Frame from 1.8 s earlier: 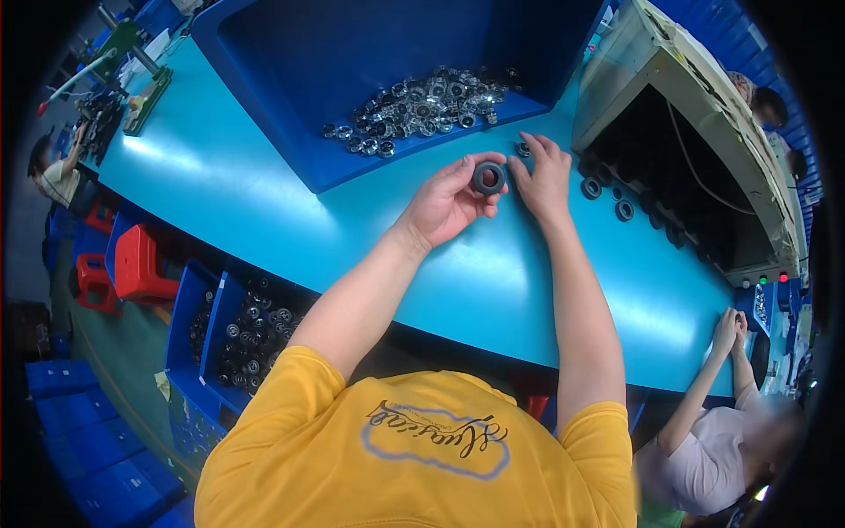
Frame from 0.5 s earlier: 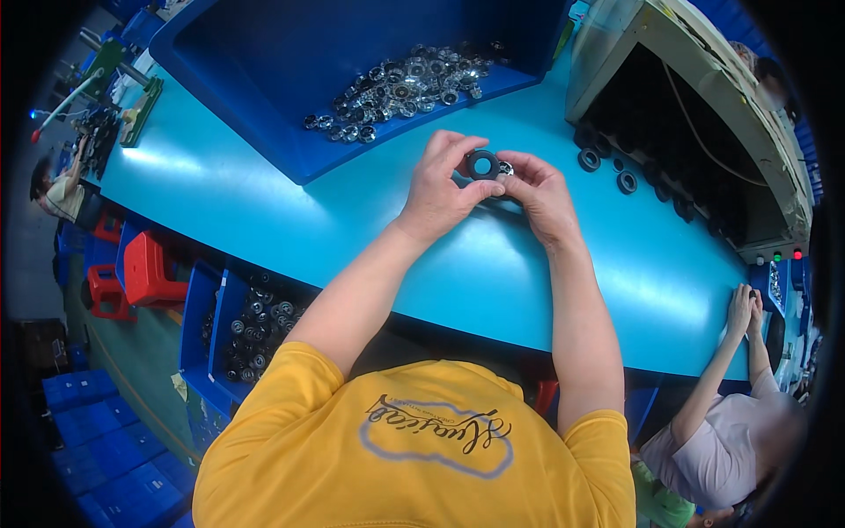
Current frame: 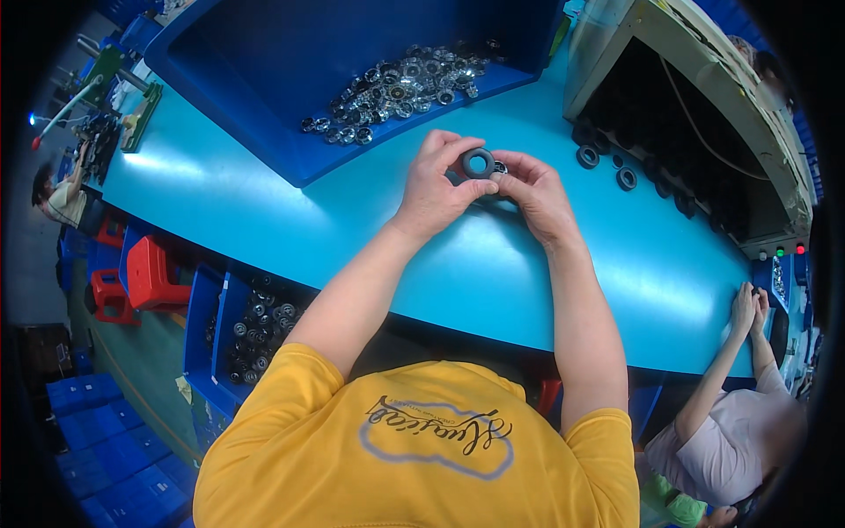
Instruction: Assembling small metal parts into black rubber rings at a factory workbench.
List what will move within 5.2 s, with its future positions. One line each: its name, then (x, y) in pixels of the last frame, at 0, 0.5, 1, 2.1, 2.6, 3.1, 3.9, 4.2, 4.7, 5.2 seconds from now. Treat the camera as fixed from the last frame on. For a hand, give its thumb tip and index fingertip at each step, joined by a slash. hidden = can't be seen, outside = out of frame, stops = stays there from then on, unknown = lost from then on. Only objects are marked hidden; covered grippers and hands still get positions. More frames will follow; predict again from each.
chrome wheel hub: (499, 168) (499, 164) (508, 156) (491, 164) (470, 158) (471, 165) (478, 167) (482, 163) (487, 172) (494, 173)
left hand: (490, 188)/(483, 147) (489, 178)/(479, 142) (451, 143)/(484, 145) (475, 159)/(492, 147) (479, 157)/(488, 149) (476, 158)/(485, 152) (485, 168)/(487, 149) (489, 178)/(486, 140) (484, 189)/(493, 153) (490, 190)/(500, 157)
right hand: (494, 178)/(490, 158) (494, 173)/(496, 152) (501, 165)/(507, 143) (487, 176)/(495, 154) (481, 181)/(490, 148) (479, 179)/(481, 163) (483, 168)/(479, 158) (490, 161)/(478, 156) (485, 168)/(480, 166) (490, 169)/(482, 167)

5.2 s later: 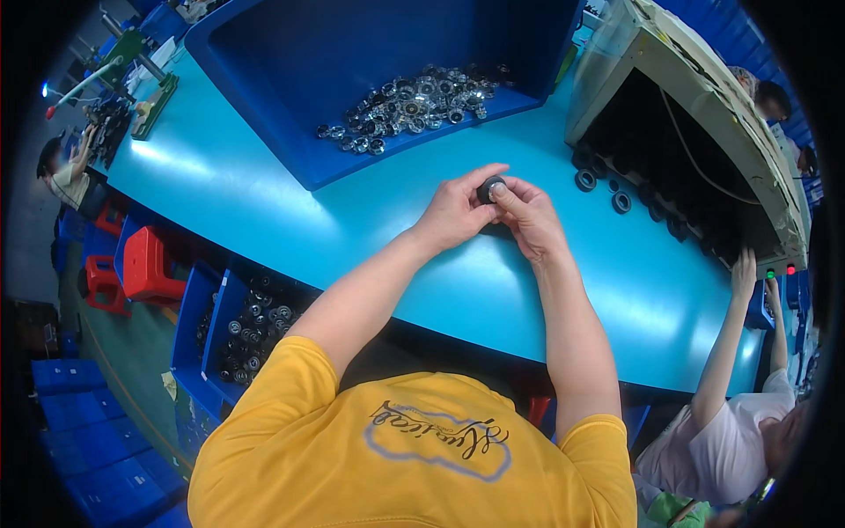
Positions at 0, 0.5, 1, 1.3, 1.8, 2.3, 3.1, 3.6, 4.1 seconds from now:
black rubber ring: (491, 190) (488, 193) (487, 190) (487, 193) (488, 191) (483, 185) (555, 160) hidden hidden
chrome wheel hub: (496, 190) (492, 190) (488, 190) (488, 191) (489, 191) (486, 184) (557, 161) hidden hidden
left hand: (492, 207)/(502, 176) (489, 210)/(497, 180) (493, 203)/(501, 176) (489, 211)/(499, 179) (491, 207)/(500, 175) (487, 200)/(494, 172) (498, 202)/(494, 162) (495, 206)/(497, 177) (492, 216)/(498, 200)
right hand: (494, 186)/(486, 184) (487, 187)/(484, 189) (484, 187)/(486, 184) (485, 188)/(485, 186) (482, 194)/(487, 185) (486, 190)/(484, 179) (566, 159)/(558, 162) (636, 112)/(629, 108) (614, 62)/(618, 55)

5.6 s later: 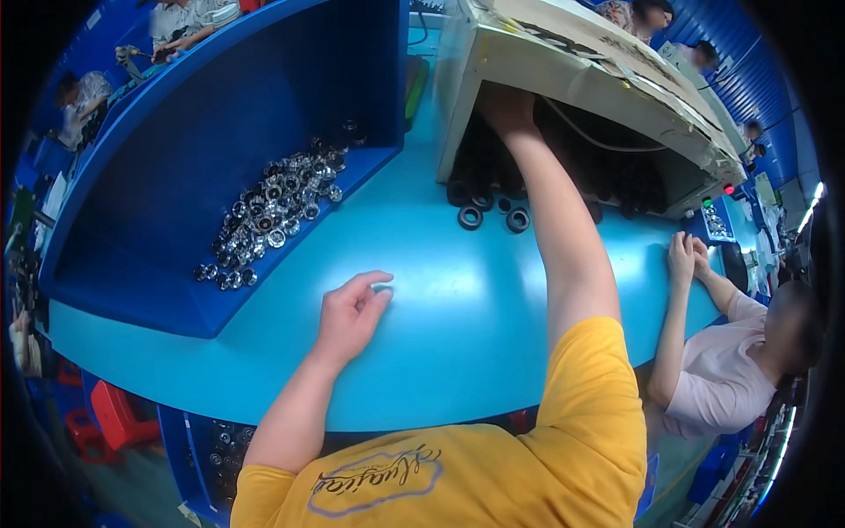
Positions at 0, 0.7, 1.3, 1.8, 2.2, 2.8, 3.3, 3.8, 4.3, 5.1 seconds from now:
black rubber ring: hidden hidden (391, 280) (376, 267) (372, 268) (353, 269) (363, 279) (368, 279) (369, 280) (377, 277)
chrome wheel hub: hidden hidden hidden hidden hidden (425, 263) (416, 258) (392, 273) (386, 274) (384, 277)
black rubber ring: hidden hidden (409, 291) (492, 233) (488, 244) stops
left hand: (385, 294)/(387, 280) (387, 286)/(389, 271) (392, 291)/(394, 252) (371, 273)/(373, 252) (369, 274)/(370, 252) (325, 264)/(361, 254) (335, 272)/(371, 259) (342, 274)/(373, 259) (347, 274)/(375, 258) (376, 282)/(389, 260)
right hand: (473, 76)/(483, 54) (506, 201)/(518, 167) (405, 296)/(388, 261) (485, 240)/(486, 213) (385, 285)/(383, 276) (407, 267)/(404, 241) (408, 266)/(403, 239) (389, 294)/(390, 259) (393, 281)/(388, 257) (389, 284)/(390, 277)

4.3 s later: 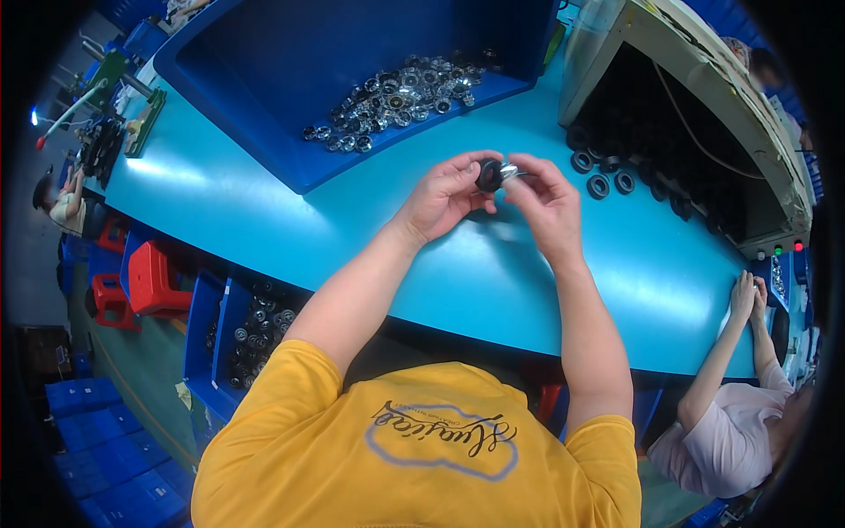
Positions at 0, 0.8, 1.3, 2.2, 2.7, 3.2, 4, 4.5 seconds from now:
chrome wheel hub: (508, 173) (501, 179) (477, 177) hidden hidden (494, 184) (489, 173) (492, 182)
left hand: (472, 161)/(498, 159) (496, 177)/(508, 168) (490, 178)/(494, 164) (488, 177)/(493, 162) (500, 203)/(499, 162) (497, 199)/(503, 160) (501, 195)/(497, 160) (491, 186)/(502, 166)
right hand: (513, 180)/(513, 159) (503, 188)/(506, 182) (496, 190)/(487, 174) (490, 187)/(488, 171) (494, 183)/(496, 174) (494, 182)/(492, 171) (509, 173)/(499, 166) (506, 172)/(498, 173)

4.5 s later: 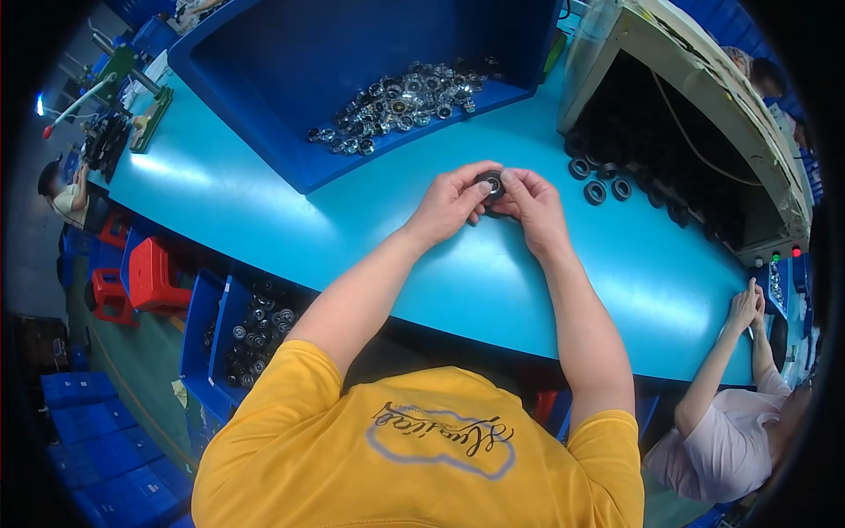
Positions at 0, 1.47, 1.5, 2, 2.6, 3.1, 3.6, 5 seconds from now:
black rubber ring: (490, 186) (488, 186) (489, 189) (493, 187) (495, 191) (305, 273) hidden hidden
chrome wheel hub: (491, 186) (489, 185) (489, 188) (495, 187) (495, 190) (307, 271) hidden hidden
black rubber ring: (621, 189) (621, 189) (621, 189) (621, 189) (621, 189) (621, 189) (628, 190) (485, 171)
left hand: (490, 189)/(501, 171) (495, 209)/(498, 170) (496, 209)/(498, 170) (492, 204)/(501, 172) (491, 206)/(504, 172) (321, 299)/(314, 269) (345, 296)/(345, 274) (457, 134)/(502, 163)
right hand: (505, 176)/(497, 177) (505, 177)/(492, 179) (504, 177)/(492, 179) (507, 174)/(497, 190) (506, 174)/(500, 192) (525, 164)/(516, 176) (623, 193)/(638, 183) (508, 172)/(500, 174)

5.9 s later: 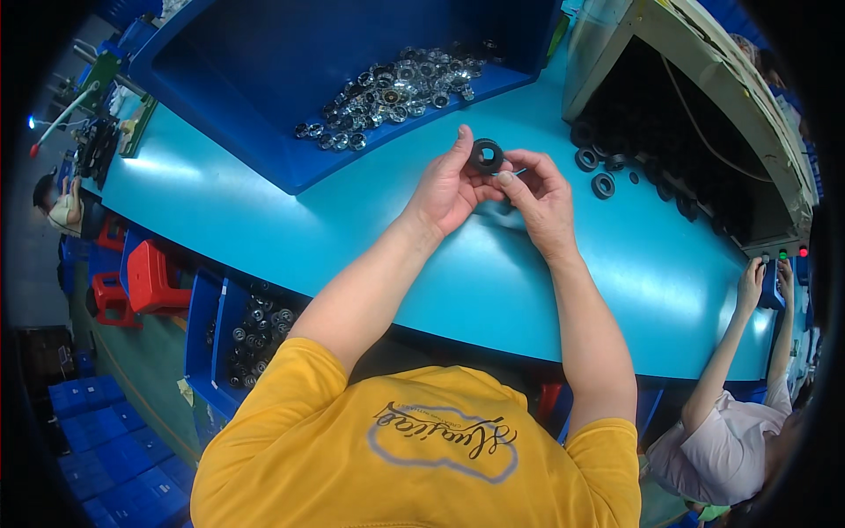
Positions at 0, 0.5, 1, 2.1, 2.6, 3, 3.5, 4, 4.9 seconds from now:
black rubber ring: (486, 157) (492, 164) (459, 155) (485, 157) (491, 155) (493, 161) (500, 166) (500, 173) (496, 178)
left hand: (456, 127)/(495, 156) (467, 134)/(494, 160) (436, 124)/(471, 144) (475, 135)/(497, 140) (496, 152)/(505, 143) (503, 162)/(508, 147) (504, 182)/(512, 146) (497, 188)/(510, 157) (500, 184)/(508, 151)
right hand: (499, 177)/(504, 161) (504, 174)/(506, 164) (511, 156)/(509, 153) (492, 176)/(503, 153) (506, 167)/(512, 142) (504, 164)/(494, 155) (510, 161)/(499, 154) (503, 166)/(492, 158) (504, 160)/(491, 157)

